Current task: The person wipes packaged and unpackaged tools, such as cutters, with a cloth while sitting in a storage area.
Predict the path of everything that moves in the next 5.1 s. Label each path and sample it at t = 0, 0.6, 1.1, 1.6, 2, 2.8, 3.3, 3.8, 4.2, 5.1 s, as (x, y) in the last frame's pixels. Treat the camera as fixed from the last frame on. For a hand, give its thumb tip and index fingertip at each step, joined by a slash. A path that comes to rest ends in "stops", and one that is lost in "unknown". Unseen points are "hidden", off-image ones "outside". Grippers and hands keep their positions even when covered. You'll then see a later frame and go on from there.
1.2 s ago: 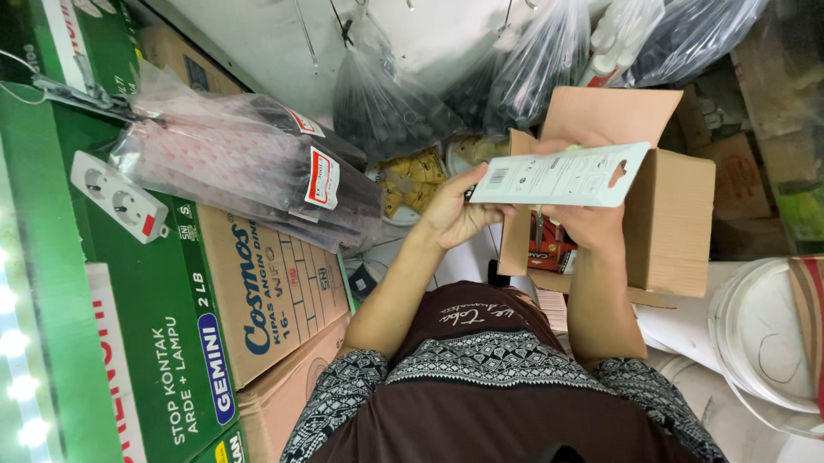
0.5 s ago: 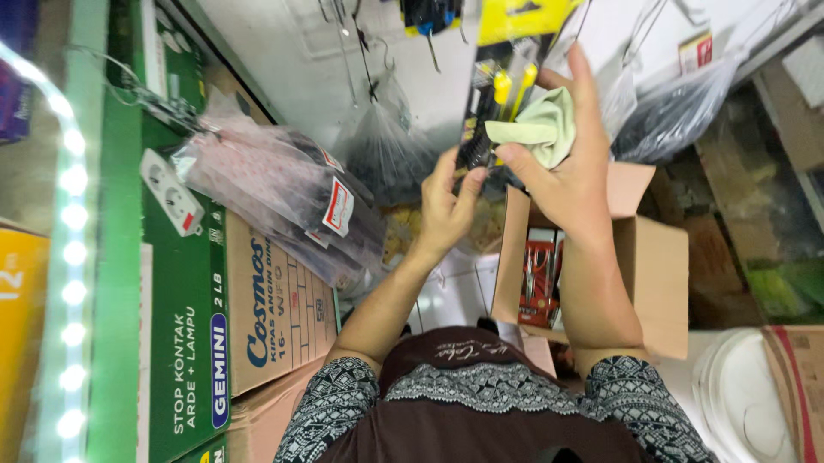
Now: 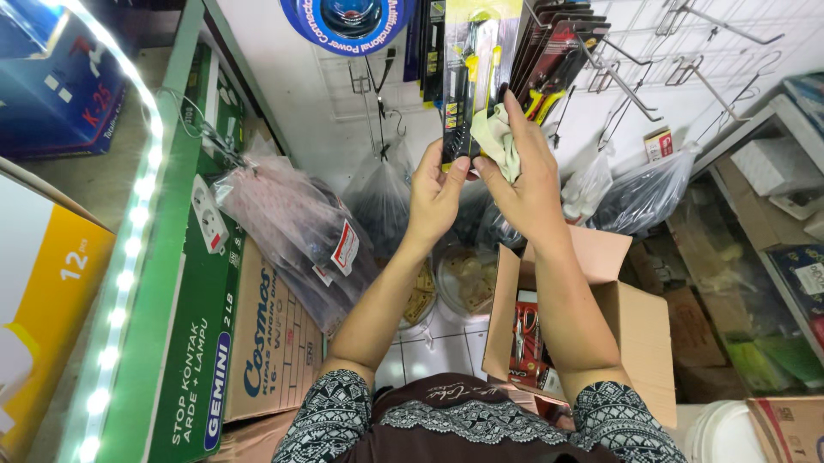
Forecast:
yellow and black packaged cutter: (478, 75) (480, 69) (472, 64) (468, 76) (469, 82) (478, 79) (477, 79) (476, 86) (467, 83) (460, 70)
pale green cloth: (497, 139) (498, 134) (493, 132) (521, 155) (524, 66) (535, 14) (532, 21) (536, 29) (531, 29) (477, 137)
left hand: (465, 159)/(466, 138) (466, 154)/(469, 134) (460, 151)/(458, 127) (453, 147)/(452, 139) (452, 152)/(453, 143) (457, 145)/(458, 134) (452, 160)/(450, 138) (446, 165)/(448, 155) (429, 155)/(436, 145) (445, 150)/(432, 128)
right hand: (480, 164)/(512, 95) (483, 158)/(509, 94) (477, 154)/(504, 89) (514, 141)/(519, 142) (529, 61)/(527, 6) outside/(521, 7) (519, 3)/(539, 2) (522, 9)/(538, 17) (518, 7)/(530, 16) (455, 131)/(492, 73)

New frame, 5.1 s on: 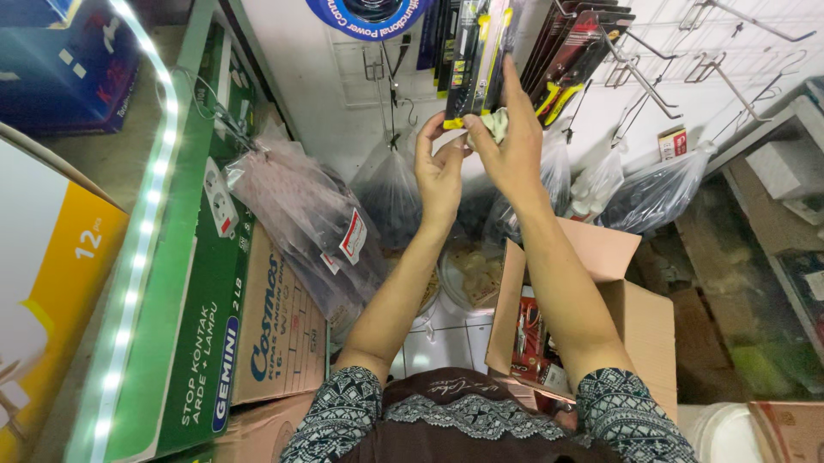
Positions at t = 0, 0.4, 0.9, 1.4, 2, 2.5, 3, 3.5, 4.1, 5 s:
yellow and black packaged cutter: (479, 54) (488, 70) (488, 70) (488, 70) (488, 70) hidden hidden hidden hidden hidden
pale green cloth: (493, 126) (509, 171) (532, 261) (549, 283) (625, 287) (591, 308) (580, 315) (618, 329) (626, 356) (653, 340)
blister-packed tool with red and grey card: (574, 332) (574, 332) (574, 332) (574, 332) (574, 332) (574, 332) (574, 332) (574, 332) (574, 332) (600, 353)
left hand: (457, 139)/(445, 116) (459, 203)/(459, 189) (507, 269)/(515, 254) (544, 273)/(557, 271) (612, 278)/(633, 278) (561, 285)/(569, 286) (561, 311)/(559, 307) (570, 309)/(587, 327) (552, 294)/(562, 302) (580, 331)/(576, 337)
right hand: (469, 119)/(513, 58) (494, 159)/(517, 117) (530, 255)/(541, 240) (544, 303)/(562, 280) (655, 331)/(664, 308) (613, 313)/(612, 307) (601, 320)/(616, 316) (625, 333)/(623, 327) (605, 332)/(620, 329) (656, 318)/(652, 311)

